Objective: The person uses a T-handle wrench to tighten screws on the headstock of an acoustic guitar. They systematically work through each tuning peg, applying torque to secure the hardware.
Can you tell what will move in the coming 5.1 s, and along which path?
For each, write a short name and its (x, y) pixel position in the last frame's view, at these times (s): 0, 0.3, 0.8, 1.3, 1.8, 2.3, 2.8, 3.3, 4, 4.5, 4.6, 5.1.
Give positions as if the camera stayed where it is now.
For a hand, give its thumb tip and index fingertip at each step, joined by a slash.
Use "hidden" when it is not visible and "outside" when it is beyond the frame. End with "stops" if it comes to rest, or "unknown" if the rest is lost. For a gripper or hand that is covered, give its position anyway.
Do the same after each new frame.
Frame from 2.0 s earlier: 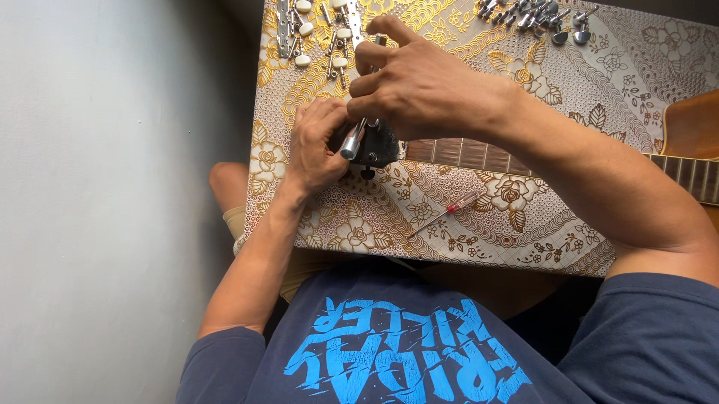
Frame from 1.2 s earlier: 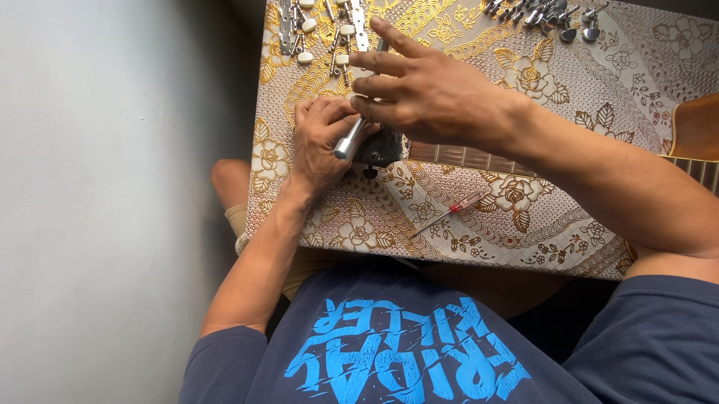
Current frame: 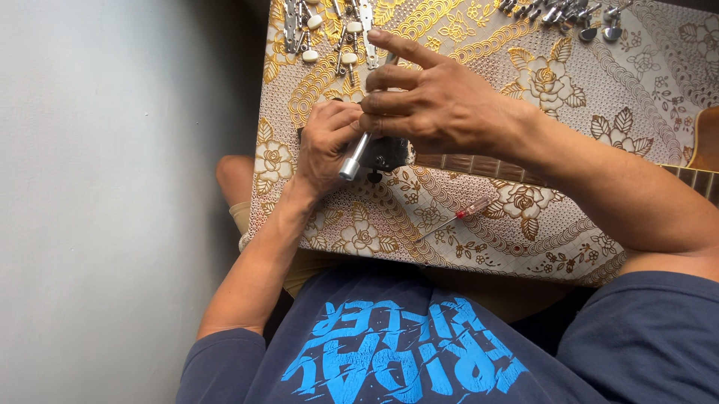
right hand: (374, 115)/(365, 123) (383, 112)/(366, 120) (381, 105)/(365, 121) (381, 103)/(371, 122) (381, 108)/(364, 119) (369, 114)/(356, 120) (369, 118)/(372, 124) (376, 99)/(380, 120) (392, 99)/(383, 121) (385, 112)/(381, 129) (379, 125)/(375, 129) (375, 113)/(374, 123)

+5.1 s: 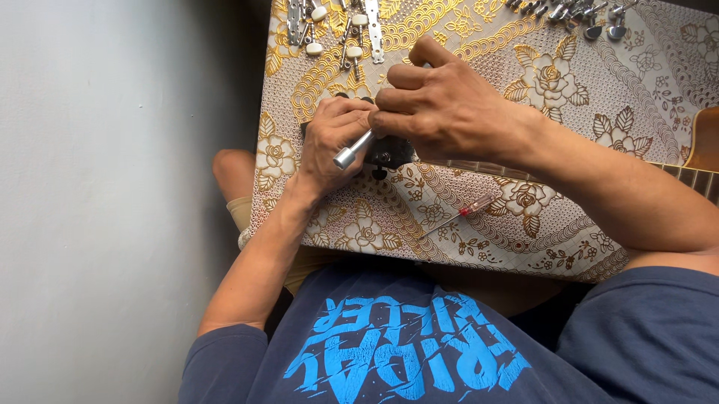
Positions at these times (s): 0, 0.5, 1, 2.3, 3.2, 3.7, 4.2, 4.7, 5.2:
silver three-way socket wrench: (383, 123) (385, 116) (391, 104) (378, 120) (372, 128) (376, 124) (380, 123) (378, 123) (366, 111)
left hand: (378, 125)/(383, 122) (381, 125)/(386, 121) (372, 138)/(379, 106) (378, 128)/(382, 121) (375, 131)/(381, 128) (374, 127)/(383, 120) (380, 127)/(383, 121) (378, 126)/(383, 124) (337, 114)/(359, 94)
right hand: (384, 110)/(382, 121) (396, 100)/(386, 112) (399, 91)/(401, 108) (385, 127)/(356, 119) (385, 130)/(360, 123) (383, 118)/(375, 116) (394, 114)/(388, 119) (377, 115)/(389, 120) (364, 101)/(350, 105)

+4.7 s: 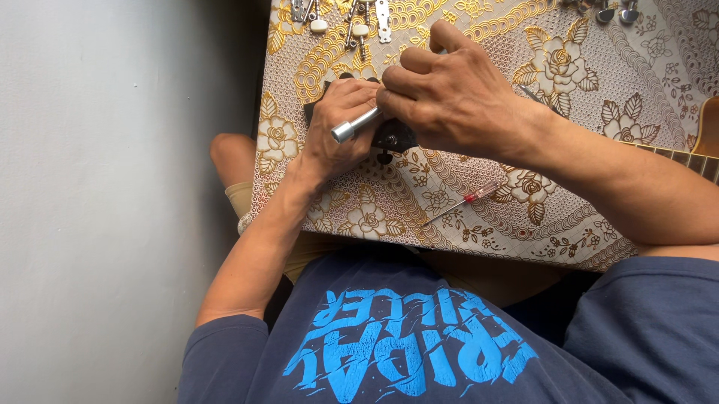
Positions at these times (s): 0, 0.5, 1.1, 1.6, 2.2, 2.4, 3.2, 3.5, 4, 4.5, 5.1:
silver three-way socket wrench: (389, 103) (378, 90) (368, 89) (358, 88) (362, 85) (370, 83) (358, 89) (359, 88) (358, 84) (360, 94) (366, 90)
left hand: (387, 108)/(393, 106) (346, 94)/(370, 73) (354, 100)/(366, 90) (372, 103)/(363, 97) (369, 97)/(376, 88) (375, 101)/(382, 94) (375, 103)/(364, 101) (374, 105)/(369, 96) (374, 102)/(368, 91) stops
right hand: (388, 95)/(400, 101) (377, 78)/(362, 83) (359, 88)/(344, 83) (352, 114)/(379, 89) (374, 106)/(369, 96) (369, 101)/(372, 98) (361, 106)/(366, 101) (359, 111)/(368, 95) (358, 107)/(364, 96) (360, 108)/(367, 97) (365, 86)/(382, 78)

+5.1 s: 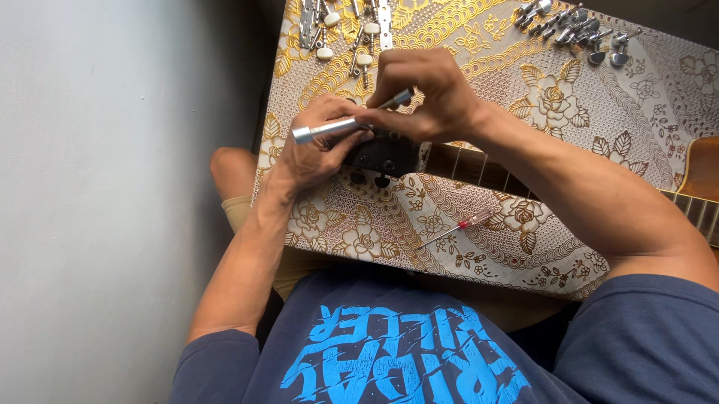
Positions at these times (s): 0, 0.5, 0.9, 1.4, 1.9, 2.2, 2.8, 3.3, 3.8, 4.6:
silver three-way socket wrench: (364, 119) (356, 118) (351, 117) (357, 117) (354, 97) (363, 100) (376, 95) (362, 114) (360, 125) (354, 121)
left hand: (369, 134)/(370, 119) (363, 127)/(372, 133) (352, 130)/(363, 136) (354, 128)/(359, 131) (365, 141)/(361, 124) (367, 136)/(364, 125) (369, 137)/(371, 122) (349, 131)/(358, 121) (365, 140)/(362, 120) (372, 141)/(373, 120)
right hand: (362, 116)/(380, 110) (362, 127)/(369, 135) (384, 123)/(378, 119) (357, 139)/(385, 126) (352, 124)/(351, 115) (361, 108)/(372, 108) (382, 101)/(387, 108) (363, 114)/(370, 119) (351, 144)/(367, 132) (335, 93)/(330, 84)

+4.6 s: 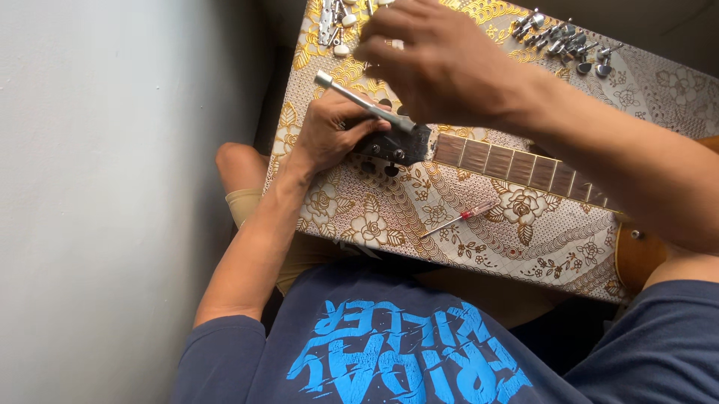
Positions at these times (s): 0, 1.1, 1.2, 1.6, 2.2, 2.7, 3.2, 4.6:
silver three-way socket wrench: (370, 109) (372, 115) (381, 112) (376, 99) (399, 58) (461, 30) (428, 64) (403, 86)
left hand: (385, 128)/(387, 108) (387, 123)/(375, 120) (394, 126)/(376, 114) (383, 124)/(377, 116) (381, 124)/(386, 106) (389, 123)/(389, 111) (389, 119)/(386, 108) (381, 122)/(381, 106)
right hand: (362, 70)/(359, 62) (380, 124)/(399, 117) (410, 100)/(404, 113) (383, 119)/(385, 115) (436, 58)/(419, 70) (463, 28)/(462, 35) (450, 58)/(416, 72) (421, 83)/(404, 93)

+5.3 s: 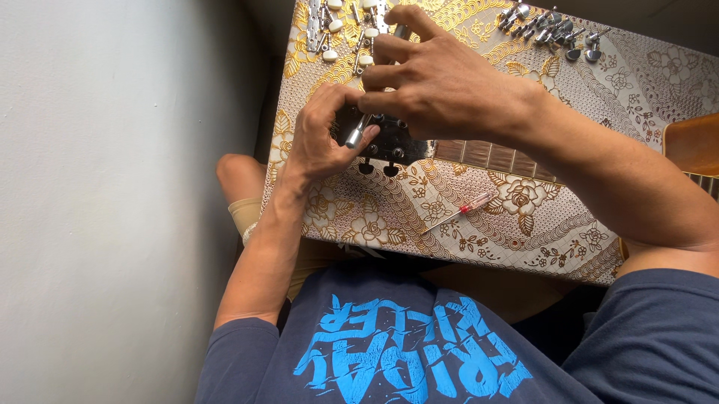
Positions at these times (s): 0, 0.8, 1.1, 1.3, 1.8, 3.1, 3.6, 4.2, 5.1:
silver three-way socket wrench: (376, 95) (384, 88) (377, 101) (372, 102) (363, 105) (372, 102) (362, 111) (375, 101) (373, 99)
left hand: (379, 127)/(366, 108) (382, 122)/(375, 109) (382, 123)/(376, 107) (382, 126)/(375, 115) (382, 123)/(374, 110) (380, 123)/(375, 109) (379, 120)/(356, 120) (380, 122)/(377, 109) (380, 120)/(377, 108)
right hand: (385, 104)/(366, 101) (390, 55)/(381, 75) (391, 108)/(369, 105) (381, 116)/(372, 118) (370, 118)/(368, 112) (371, 114)/(375, 110) (371, 122)/(355, 110) (370, 120)/(374, 116) (371, 112)/(376, 109)

